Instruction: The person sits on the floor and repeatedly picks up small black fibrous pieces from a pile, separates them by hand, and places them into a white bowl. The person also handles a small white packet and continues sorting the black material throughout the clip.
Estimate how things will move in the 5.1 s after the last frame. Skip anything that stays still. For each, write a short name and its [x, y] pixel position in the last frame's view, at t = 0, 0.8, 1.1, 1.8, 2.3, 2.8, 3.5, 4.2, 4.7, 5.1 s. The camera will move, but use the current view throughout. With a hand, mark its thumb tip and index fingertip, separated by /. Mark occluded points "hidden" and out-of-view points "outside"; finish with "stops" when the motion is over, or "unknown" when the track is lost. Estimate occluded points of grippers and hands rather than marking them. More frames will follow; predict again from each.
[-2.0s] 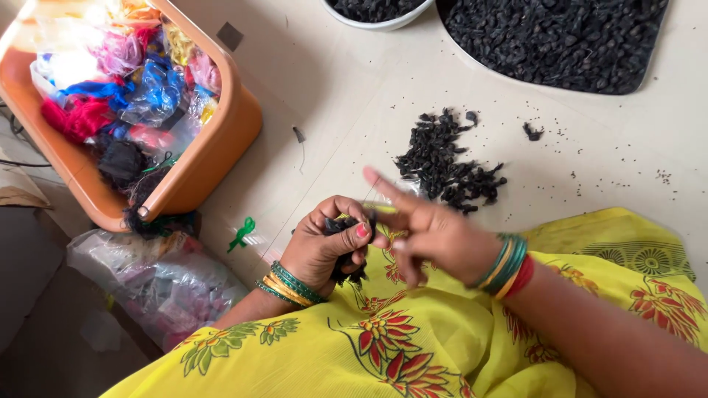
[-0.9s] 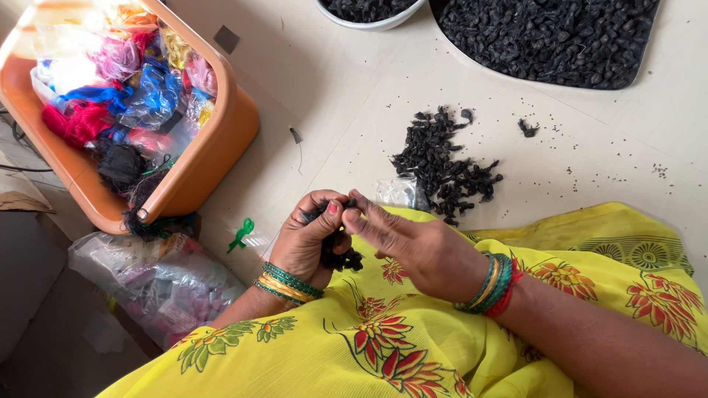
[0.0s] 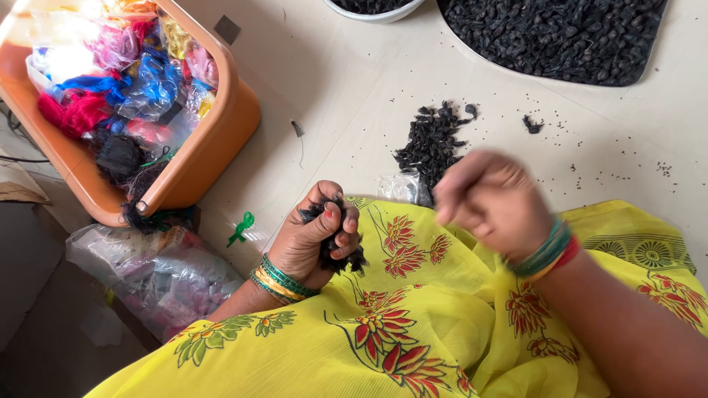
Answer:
string of black fibrous pieces: [335, 234] [338, 239] [339, 235] [330, 232] [339, 242] [340, 241] [348, 246] [345, 236] [352, 237] [344, 232]
small black fibrous piece: hidden hidden hidden hidden [462, 157] [462, 159] [379, 232] hidden hidden hidden
left hand: [330, 210]/[336, 200] [354, 216]/[352, 216] [335, 204]/[338, 192] [355, 213]/[357, 212] [366, 222]/[363, 221] [365, 220]/[364, 220] [380, 244]/[379, 238] [362, 212]/[361, 208] [385, 249]/[385, 245] [376, 240]/[376, 235]
right hand: [459, 198]/[455, 200] [387, 246]/[365, 164] [392, 234]/[338, 220] [577, 134]/[551, 130] [463, 163]/[463, 152] [470, 162]/[469, 158] [392, 234]/[391, 227] [384, 243]/[385, 246] [417, 188]/[421, 190] [457, 178]/[447, 173]

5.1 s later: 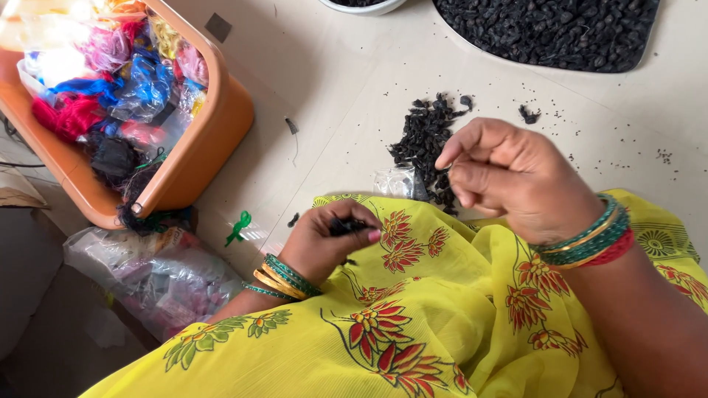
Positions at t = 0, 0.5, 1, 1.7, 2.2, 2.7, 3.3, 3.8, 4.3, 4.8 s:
string of black fibrous pieces: [345, 229] [345, 228] [334, 224] [345, 237] [350, 234] [310, 234] [31, 273] outside [390, 363] [396, 357]
small black fibrous piece: hidden hidden hidden hidden hidden hidden [529, 250] [616, 339] outside outside
left hand: [377, 236]/[377, 231] [378, 235]/[374, 232] [347, 203]/[344, 199] [374, 233]/[376, 233] [380, 242]/[383, 241] [335, 252]/[332, 244] [85, 337]/[116, 296] outside [448, 375]/[447, 367] [420, 393]/[423, 382]
right hand: [459, 174]/[450, 169] [459, 188]/[456, 194] [422, 255]/[423, 260] [496, 213]/[488, 220] [457, 172]/[448, 171] [434, 189]/[434, 184] [531, 257]/[528, 250] [538, 328]/[520, 321] outside outside

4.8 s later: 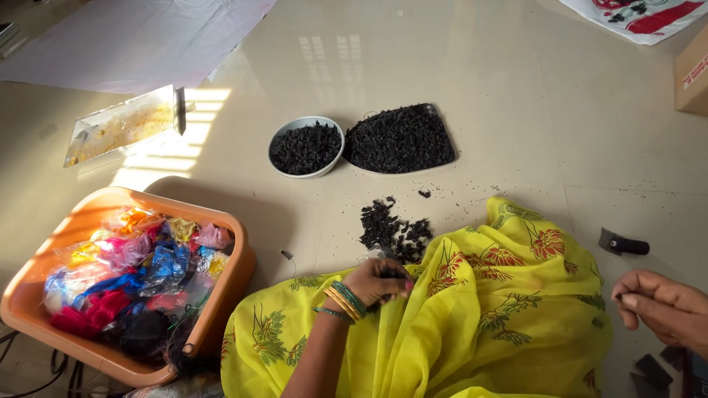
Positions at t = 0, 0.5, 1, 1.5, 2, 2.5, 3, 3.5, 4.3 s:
string of black fibrous pieces: [391, 276] [394, 298] [399, 312] [397, 287] [402, 289] [400, 287] [402, 287] [411, 292] [411, 293]
small black fibrous piece: [618, 296] [665, 300] [668, 296] [548, 276] [414, 255] hidden hidden hidden hidden
left hand: [409, 286]/[409, 284] [407, 260]/[407, 264] [411, 279]/[412, 281] [388, 252]/[391, 255] [408, 257]/[410, 256] [406, 257]/[406, 255] [419, 267]/[414, 266] [419, 265]/[419, 258] [423, 271]/[422, 268]
right hand: [630, 292]/[622, 294] [673, 298]/[665, 292] [672, 291]/[669, 284] [497, 173]/[496, 174] [422, 257]/[421, 253] [425, 260]/[425, 245] [446, 253]/[446, 256] [429, 250]/[430, 253] [438, 252]/[438, 256]

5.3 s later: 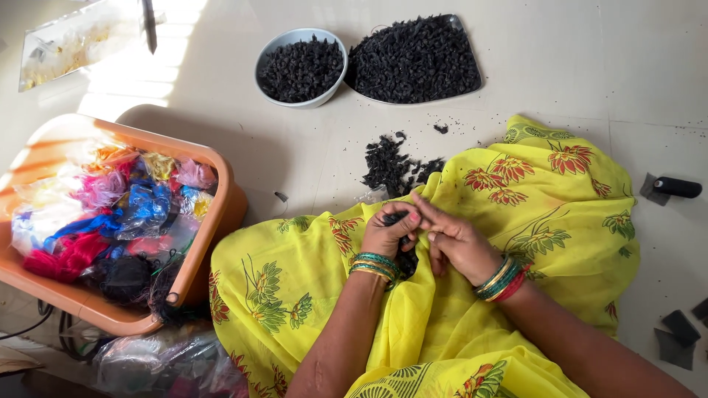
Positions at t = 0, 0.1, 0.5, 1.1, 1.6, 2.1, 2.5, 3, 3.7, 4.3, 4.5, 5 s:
string of black fibrous pieces: [403, 245] [400, 243] [400, 241] [396, 242] [394, 240] [386, 242] [385, 217] [387, 235] [381, 229] [382, 226] [382, 225] [382, 220]
small black fibrous piece: hidden hidden hidden hidden hidden hidden hidden hidden [421, 145] [389, 189] hidden hidden
left hand: [414, 214]/[413, 213] [404, 211]/[402, 206] [399, 209]/[400, 206] [397, 214]/[392, 211] [397, 210]/[395, 200] [390, 210]/[390, 205] [398, 199]/[398, 199] [392, 199]/[392, 199] [379, 190]/[381, 191] [388, 193]/[389, 192] [387, 192]/[387, 192] [385, 184]/[384, 184]
right hand: [430, 242]/[416, 199] [434, 239]/[411, 209] [486, 211]/[492, 162] [434, 232]/[436, 167] [437, 241]/[403, 216] [529, 158]/[515, 134] [539, 131]/[520, 107] [418, 170]/[407, 168] [431, 147]/[428, 140] [396, 192]/[396, 187] [396, 181]/[391, 175] [416, 179]/[414, 183]

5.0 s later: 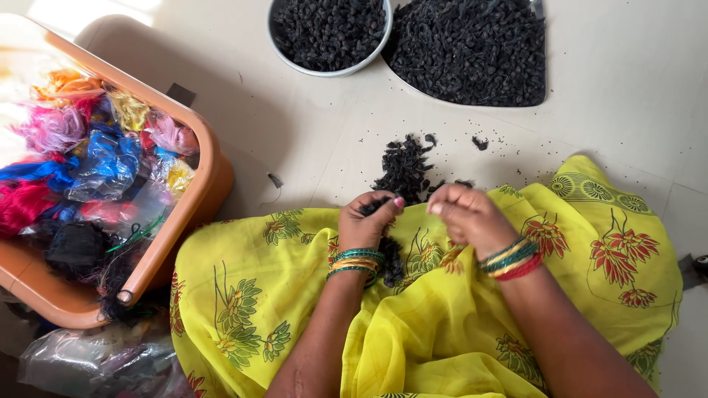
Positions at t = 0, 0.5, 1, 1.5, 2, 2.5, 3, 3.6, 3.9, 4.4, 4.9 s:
left hand: [400, 202]/[398, 201] [410, 210]/[406, 206] [419, 222]/[416, 222] [394, 209]/[388, 207] [388, 206]/[384, 204] [375, 201]/[373, 195] [378, 203]/[373, 202] [376, 201]/[376, 191] [371, 195]/[372, 193] [409, 222]/[405, 221] [409, 208]/[407, 209]
right hand: [439, 205]/[435, 209] [437, 190]/[434, 192] [433, 193]/[430, 195] [466, 259]/[448, 265] [419, 234]/[396, 196] [497, 185]/[509, 141] [448, 216]/[443, 160] [418, 230]/[388, 211] [477, 200]/[468, 186] [620, 170]/[627, 136] [448, 204]/[444, 198]

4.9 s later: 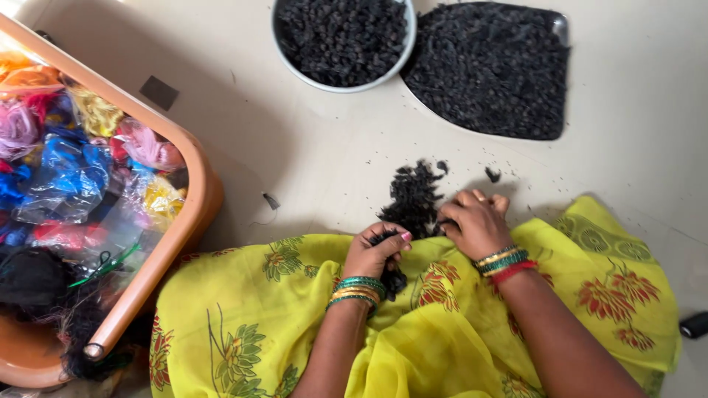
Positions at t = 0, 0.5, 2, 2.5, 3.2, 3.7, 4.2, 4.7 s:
string of black fibrous pieces: [389, 265] [384, 268] [398, 280] [400, 281] [395, 274] [388, 269] stops
left hand: [406, 235]/[404, 236] [401, 234]/[399, 234] [412, 247]/[409, 242] [405, 242]/[403, 240] [395, 240]/[387, 238] [386, 234]/[382, 226] [376, 231]/[376, 224] [395, 245]/[389, 243]
right hand: [445, 228]/[442, 222] [457, 207]/[451, 200] [426, 244]/[417, 241] [415, 261]/[413, 263] [466, 292]/[448, 288] [427, 271]/[394, 245] [511, 229]/[496, 189] [428, 275]/[427, 196]

